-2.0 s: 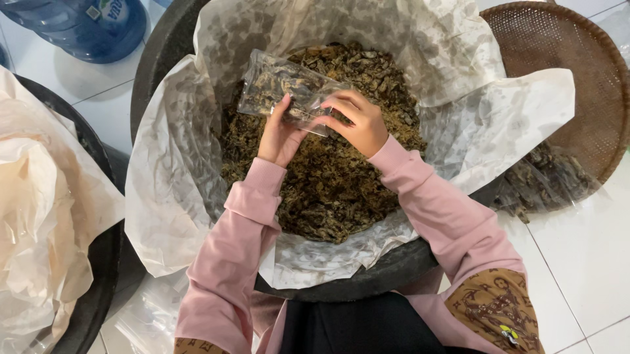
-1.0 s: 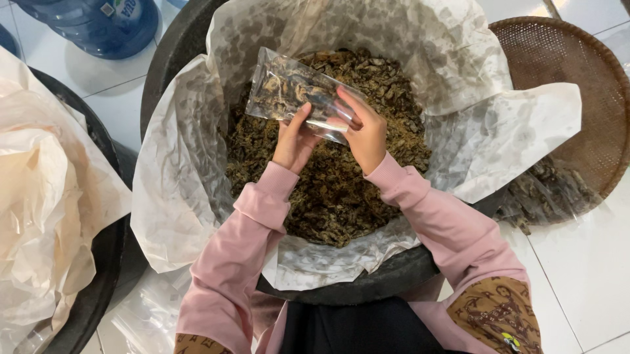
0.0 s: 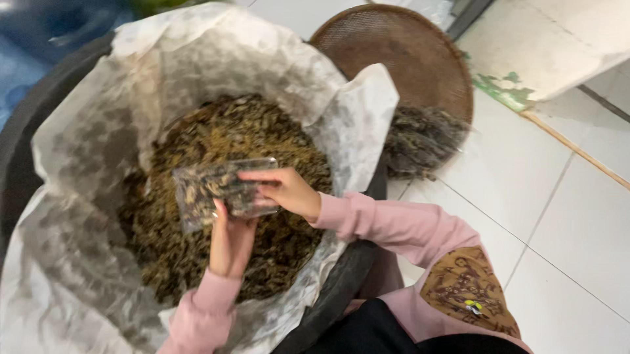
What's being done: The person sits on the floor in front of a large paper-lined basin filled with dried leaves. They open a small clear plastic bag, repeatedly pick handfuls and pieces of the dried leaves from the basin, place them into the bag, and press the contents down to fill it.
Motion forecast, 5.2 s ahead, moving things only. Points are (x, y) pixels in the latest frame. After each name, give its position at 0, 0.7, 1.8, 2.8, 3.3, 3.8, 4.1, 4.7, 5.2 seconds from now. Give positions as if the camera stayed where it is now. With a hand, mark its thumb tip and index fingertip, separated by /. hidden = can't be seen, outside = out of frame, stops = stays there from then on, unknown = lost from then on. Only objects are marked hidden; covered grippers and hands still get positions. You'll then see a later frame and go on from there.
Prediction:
clear plastic bag filled with dried leaves: (226, 191) (471, 69) (423, 135) (430, 135) stops
left hand: (213, 201)/(234, 184) (302, 225)/(307, 212) (350, 271)/(353, 239) unknown
right hand: (255, 188)/(241, 175) (515, 88)/(522, 55) (424, 133)/(421, 124) (210, 277)/(205, 273) (211, 270)/(210, 265) (209, 264)/(214, 258) (196, 248)/(197, 243) (261, 157)/(222, 165) (250, 141)/(268, 124)

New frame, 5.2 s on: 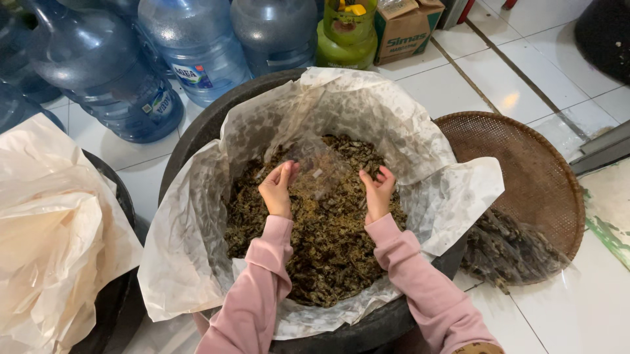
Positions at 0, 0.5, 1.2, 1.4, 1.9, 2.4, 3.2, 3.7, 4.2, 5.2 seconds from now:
clear plastic bag with small white sticker: (317, 169) (319, 164) (317, 175) (317, 169) (324, 176) (326, 199) (326, 197) (324, 185) (275, 162) (281, 168)
left hand: (287, 167)/(291, 163) (321, 178)/(312, 183) (334, 196)/(342, 186) (350, 210)/(361, 201) (304, 191)/(285, 166) (300, 182)/(293, 171) (332, 186)/(307, 155) (315, 176)/(291, 156) (255, 161)/(263, 158) (254, 161)/(263, 160)
right hand: (361, 171)/(378, 166) (339, 176)/(341, 178) (337, 198)/(328, 186) (326, 198)/(315, 176) (338, 184)/(331, 159) (314, 208)/(306, 188) (317, 201)/(309, 176) (323, 206)/(309, 193) (368, 158)/(361, 161) (360, 148)/(361, 144)

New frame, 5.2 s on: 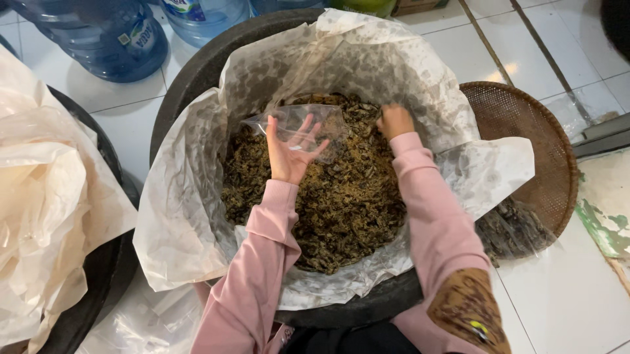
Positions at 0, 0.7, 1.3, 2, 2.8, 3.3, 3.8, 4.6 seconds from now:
clear plastic bag with small white sticker: (295, 130) (309, 134) (329, 149) (317, 146) (314, 139) (303, 133) (308, 143) (310, 133)
piece of dried leaf: hidden (350, 148) (319, 150) hidden hidden hidden hidden hidden
left hand: (268, 120)/(273, 118) (283, 121)/(276, 114) (316, 128)/(295, 125) (293, 121)/(304, 116) (288, 121)/(303, 120) (280, 126)/(286, 133) (294, 129)/(293, 133) (292, 126)/(289, 134)
right hand: (379, 113)/(380, 109) (360, 156)/(360, 143) (344, 171)/(327, 153) (370, 171)/(364, 169) (343, 171)/(347, 164) (347, 147)/(355, 133) (346, 148)/(349, 137) (391, 137)/(382, 120)

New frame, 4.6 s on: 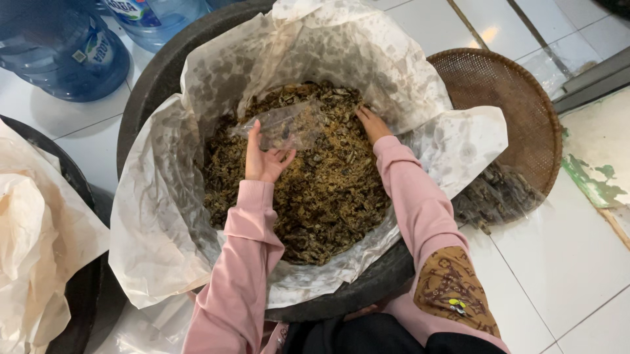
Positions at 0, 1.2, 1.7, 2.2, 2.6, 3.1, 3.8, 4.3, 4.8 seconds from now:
clear plastic bag with small white sticker: (280, 127) (271, 120) (283, 126) (276, 122) (275, 125) (276, 124) (270, 116) (278, 134) (283, 137)
piece of dried leaf: hidden (308, 106) (285, 126) hidden hidden hidden hidden hidden hidden
piece of dried leaf: hidden hidden hidden hidden hidden hidden (314, 124) (280, 134) (273, 137)
left hand: (257, 122)/(260, 130) (246, 125)/(256, 130) (267, 124)/(258, 119) (253, 123)/(253, 126) (251, 124)/(253, 129) (252, 125)/(254, 129) (244, 121)/(248, 117) (249, 116)/(268, 109) (242, 125)/(261, 116)
right hand: (365, 119)/(353, 103) (321, 109)/(319, 96) (301, 134)/(296, 123) (356, 102)/(348, 96) (387, 145)/(382, 144) (363, 167)/(373, 163) (325, 125)/(339, 124) (312, 143)/(297, 130) (292, 151)/(279, 137)

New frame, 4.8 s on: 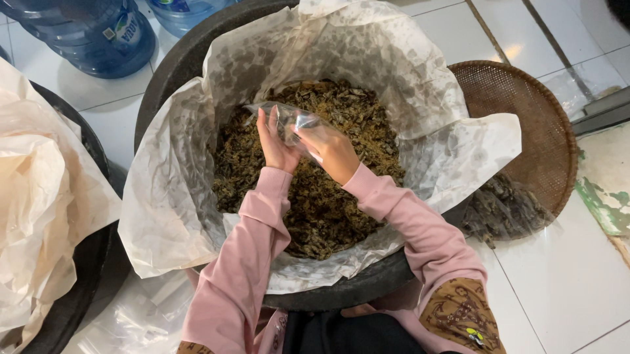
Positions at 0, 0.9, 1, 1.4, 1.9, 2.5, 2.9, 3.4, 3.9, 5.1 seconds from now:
clear plastic bag with small white sticker: (297, 128) (272, 127) (270, 127) (269, 125) (278, 125) (284, 129) (290, 133) (296, 131) (301, 131) (277, 130)
left hand: (259, 112)/(277, 106) (238, 125)/(275, 118) (237, 125)/(273, 115) (235, 124)/(269, 117) (239, 120)/(265, 108) (255, 110)/(281, 97) (252, 110)/(273, 98) (258, 112)/(276, 100) (266, 113)/(280, 99) (230, 116)/(252, 104)
right hand: (305, 142)/(294, 126) (362, 193)/(362, 181) (358, 189)/(358, 181) (362, 183)/(362, 177) (329, 156)/(325, 143) (292, 152)/(278, 122) (295, 159)/(282, 147) (295, 153)/(289, 139) (297, 139)/(298, 133) (353, 209)/(370, 201)

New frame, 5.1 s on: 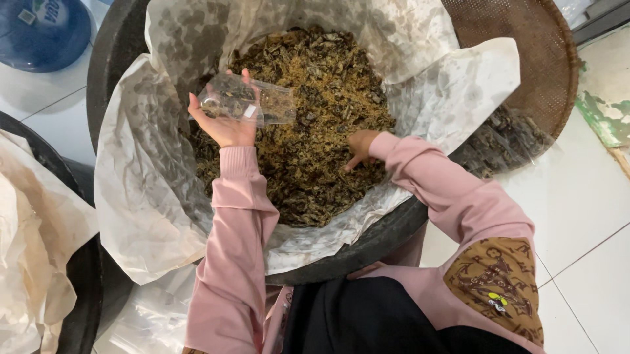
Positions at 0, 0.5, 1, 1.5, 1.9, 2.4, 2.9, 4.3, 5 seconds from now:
clear plastic bag with small white sticker: (246, 101) (247, 100) (248, 98) (241, 100) (237, 97) (263, 98) (236, 105) (233, 98) (269, 82)
piece of dried leaf: hidden hidden (309, 113) (234, 104) hidden hidden hidden hidden hidden
piece of dried leaf: hidden hidden hidden hidden hidden hidden hidden (304, 80) (291, 90)
left hand: (189, 96)/(211, 76) (189, 95)/(213, 74) (185, 94)/(206, 74) (184, 89)/(203, 60) (185, 89)/(198, 56) (215, 89)/(220, 57) (187, 100)/(199, 82) (175, 107)/(184, 82) (234, 94)/(219, 70)
right hand: (346, 170)/(362, 159) (341, 157)/(351, 151) (332, 119)/(336, 133) (267, 126)/(256, 120) (267, 94)/(258, 100) (258, 112)/(260, 107) (320, 107)/(315, 110) (323, 78)/(318, 77) (313, 92)/(308, 78)

